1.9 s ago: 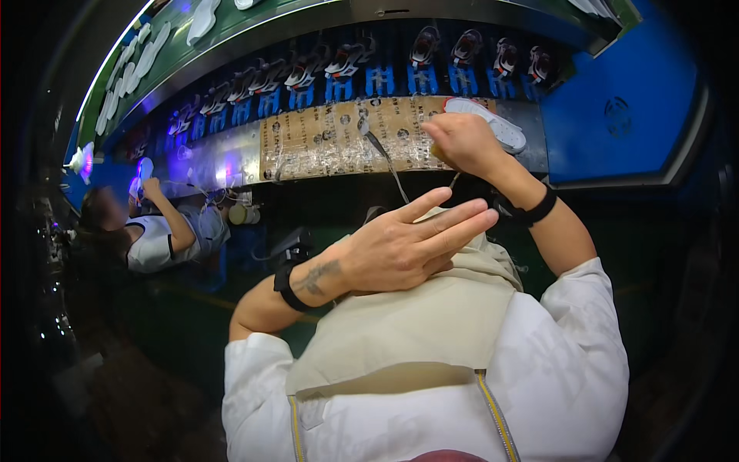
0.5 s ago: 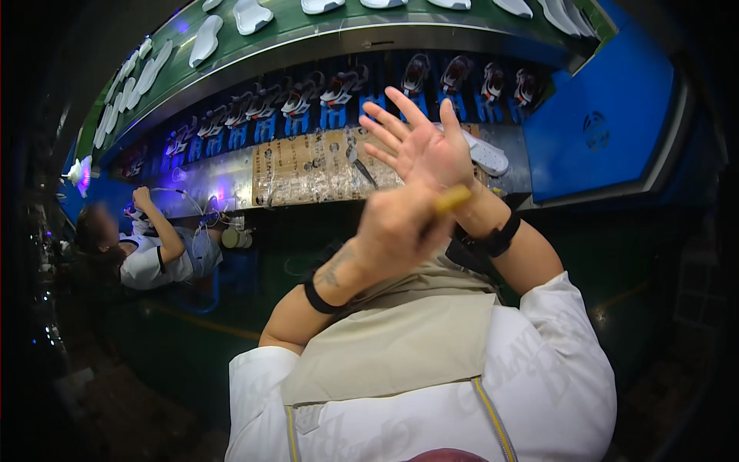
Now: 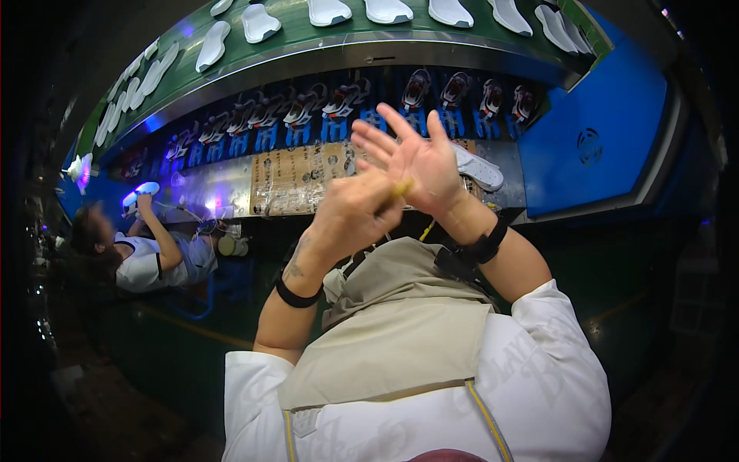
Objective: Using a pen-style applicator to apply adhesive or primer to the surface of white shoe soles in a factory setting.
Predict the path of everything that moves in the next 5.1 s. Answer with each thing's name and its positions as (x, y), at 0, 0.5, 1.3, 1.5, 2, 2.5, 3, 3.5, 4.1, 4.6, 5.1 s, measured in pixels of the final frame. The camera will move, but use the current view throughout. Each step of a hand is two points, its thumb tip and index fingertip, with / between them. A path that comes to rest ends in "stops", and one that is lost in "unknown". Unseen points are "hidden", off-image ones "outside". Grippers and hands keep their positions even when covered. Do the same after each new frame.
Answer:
yellow rubber cleaning block: (401, 189) (406, 190) (308, 144) (287, 139) (354, 156) hidden hidden hidden outside stops
black pen-style glue brush with tube: (358, 181) (358, 181) (358, 181) (358, 181) (358, 181) (358, 181) (412, 194) (394, 139) (452, 152) (410, 128) (386, 123)
white shoe sole: hidden hidden hidden hidden hidden hidden hidden hidden hidden (180, 112) (224, 114)
left hand: (399, 195)/(393, 195) (413, 204)/(405, 198) (317, 143)/(312, 159) (294, 137)/(294, 154) (372, 173)/(374, 179) (383, 204)/(388, 212) (385, 142)/(391, 142) (399, 150)/(412, 153) (175, 81)/(171, 85) (171, 85)/(168, 88) (216, 120)/(223, 109)
right hand: (434, 108)/(377, 108) (408, 109)/(358, 119) (414, 99)/(351, 97) (411, 101)/(345, 104) (384, 159)/(371, 153) unknown

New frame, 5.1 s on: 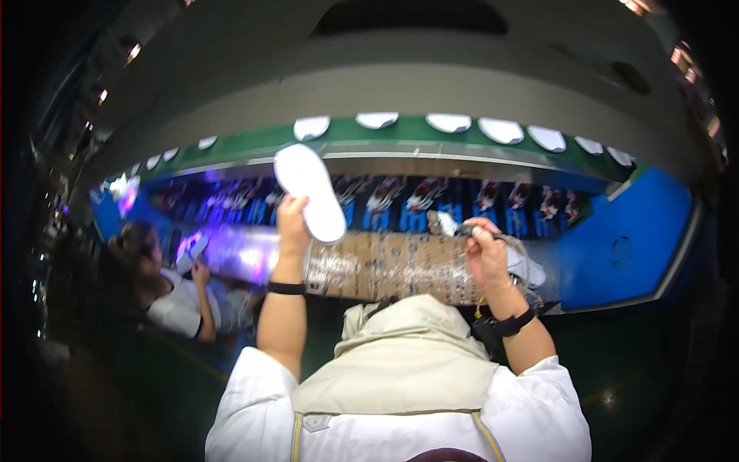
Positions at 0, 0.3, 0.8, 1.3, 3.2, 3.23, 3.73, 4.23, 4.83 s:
black pen-style glue brush with tube: (468, 230) (420, 227) (392, 213) (405, 198) (396, 276) (394, 269) (395, 268) (387, 265) (396, 252)
white shoe sole: (309, 192) (362, 234) (383, 242) (386, 242) (380, 209) (380, 209) (367, 225) (340, 235) (368, 273)
left hand: (302, 197)/(308, 186) (330, 223)/(366, 208) (349, 222)/(380, 210) (346, 220)/(392, 211) (369, 159)/(391, 183) (372, 160)/(391, 187) (375, 186)/(374, 210) (317, 203)/(343, 214) (348, 271)/(373, 272)
right hand: (472, 229)/(467, 223) (423, 227)/(417, 221) (390, 214)/(389, 207) (399, 212)/(394, 199) (386, 280)/(367, 266) (385, 279)/(368, 263) (388, 278)/(367, 267) (379, 274)/(363, 266) (389, 250)/(389, 249)

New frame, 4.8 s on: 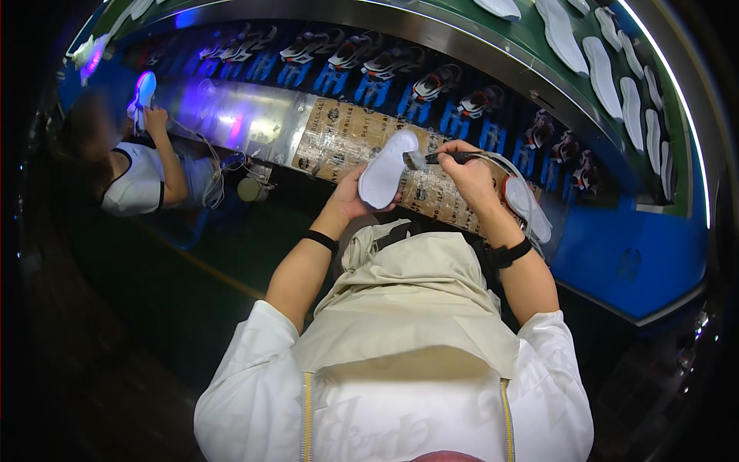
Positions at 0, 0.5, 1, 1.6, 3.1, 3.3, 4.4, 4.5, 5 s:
black pen-style glue brush with tube: (441, 158) (428, 185) (450, 177) (446, 206) (453, 166) (453, 151) (479, 129) (479, 132) (487, 144)
white shoe sole: (388, 169) (402, 120) (403, 116) (381, 87) outside outside stops
white shoe sole: hidden hidden hidden hidden hidden hidden outside outside (341, 55)
left hand: (364, 159)/(395, 169) (373, 128)/(416, 120) (370, 120)/(414, 110) (334, 90)/(419, 89) outside outside outside outside (320, 44)/(335, 39)
right hand: (439, 156)/(438, 154) (419, 183)/(418, 170) (426, 180)/(423, 152) (421, 220)/(412, 195) (445, 183)/(440, 154) (446, 164)/(441, 140) (479, 129)/(471, 118) (481, 130)/(471, 119) (494, 146)/(482, 130)

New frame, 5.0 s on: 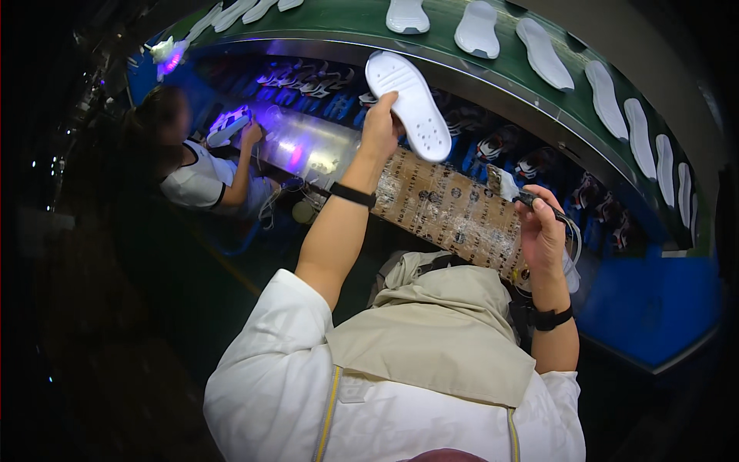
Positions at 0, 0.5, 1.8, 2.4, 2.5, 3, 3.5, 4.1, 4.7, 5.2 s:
black pen-style glue brush with tube: (529, 199) (505, 171) (476, 222) (474, 230) (479, 233) (484, 223) (481, 213) (485, 182) (459, 163) (454, 178)
white shoe sole: (409, 105) (459, 194) (440, 140) (434, 119) (449, 113) (489, 141) (458, 146) (398, 182) (432, 168) (431, 154)
left hand: (391, 93)/(404, 89) (431, 154)/(472, 156) (411, 98)/(475, 111) (388, 60)/(472, 79) (400, 52)/(485, 82) (513, 81)/(518, 119) (488, 99)/(477, 135) (354, 150)/(392, 162) (412, 167)/(442, 165) (407, 147)/(443, 139)
right hand: (535, 201)/(526, 185) (500, 170)/(495, 161) (459, 230)/(451, 209) (464, 237)/(450, 216) (469, 238)/(454, 215) (476, 226)/(458, 205) (475, 215)/(459, 195) (477, 190)/(471, 179) (447, 167)/(446, 160) (441, 180)/(438, 160)

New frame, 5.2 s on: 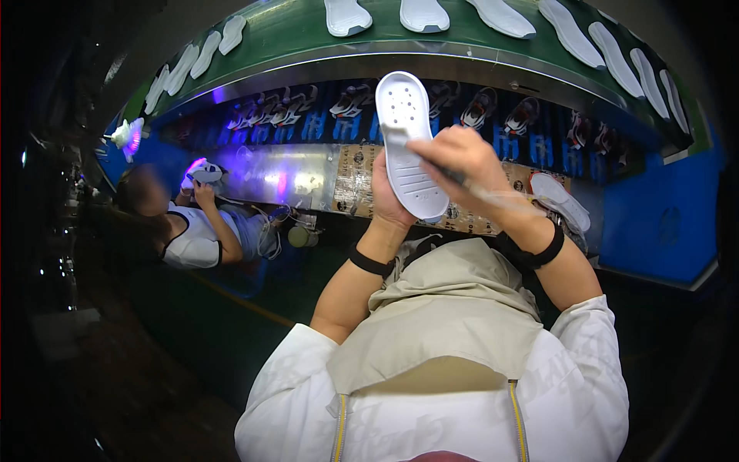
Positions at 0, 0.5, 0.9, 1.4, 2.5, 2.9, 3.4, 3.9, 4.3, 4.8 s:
black pen-style glue brush with tube: (439, 164) (446, 197) (444, 208) (453, 187) (457, 169) (462, 158) (472, 144) (465, 138) (463, 138) (420, 129)
white shoe sole: (410, 146) (382, 129) (375, 103) (440, 109) (298, 45) (292, 35) stops
white shoe sole: hidden hidden hidden hidden hidden hidden hidden (264, 55) (357, 131) (418, 161)
left hand: (383, 146)/(417, 126) (354, 133)/(405, 115) (336, 110)/(401, 87) (401, 92)/(445, 103) (255, 61)/(298, 30) (261, 47)/(269, 47) (250, 40)/(239, 38) (259, 60)/(233, 62) (329, 120)/(358, 106) (369, 140)/(414, 123)
right hand: (426, 170)/(416, 151) (426, 222)/(407, 206) (437, 218)/(417, 201) (449, 210)/(427, 189) (452, 184)/(444, 164) (459, 169)/(453, 153) (465, 151)/(461, 139) (463, 144)/(457, 133) (460, 141)/(453, 132) (419, 137)/(408, 120)

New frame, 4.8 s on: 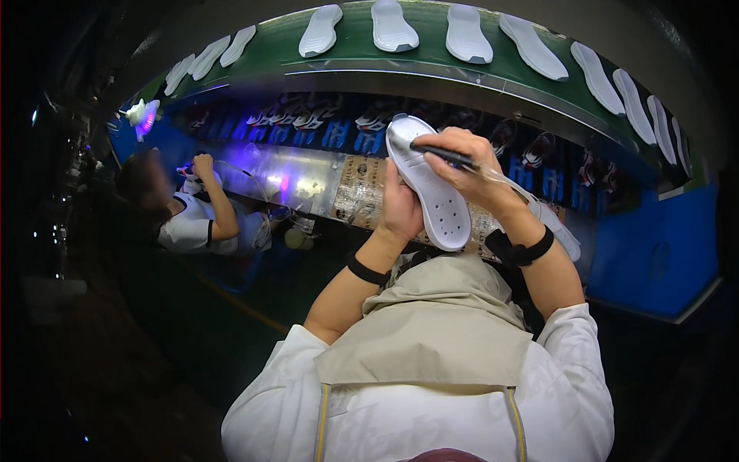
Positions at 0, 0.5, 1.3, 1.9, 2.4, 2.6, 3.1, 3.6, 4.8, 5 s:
black pen-style glue brush with tube: (436, 151) (448, 162) (448, 199) (429, 204) (423, 201) (423, 216) (442, 174) (423, 185) (397, 215) (394, 231)
white shoe sole: (428, 182) (407, 167) (370, 120) (423, 134) (403, 158) (398, 157) (348, 177) (391, 198) (371, 149) (366, 141)
left hand: (383, 156)/(429, 144) (365, 143)/(408, 124) (314, 90)/(397, 86) (408, 82)/(443, 102) (415, 115)/(420, 145) (404, 117)/(412, 143) (304, 165)/(343, 152) (373, 202)/(400, 203) (340, 168)/(379, 142) (336, 154)/(383, 136)
right hand: (434, 160)/(426, 142) (430, 187)/(421, 166) (428, 237)/(406, 218) (422, 226)/(401, 203) (420, 226)/(395, 208) (422, 229)/(393, 216) (439, 181)/(429, 169) (417, 185)/(415, 183) (388, 212)/(373, 196) (387, 235)/(366, 221)

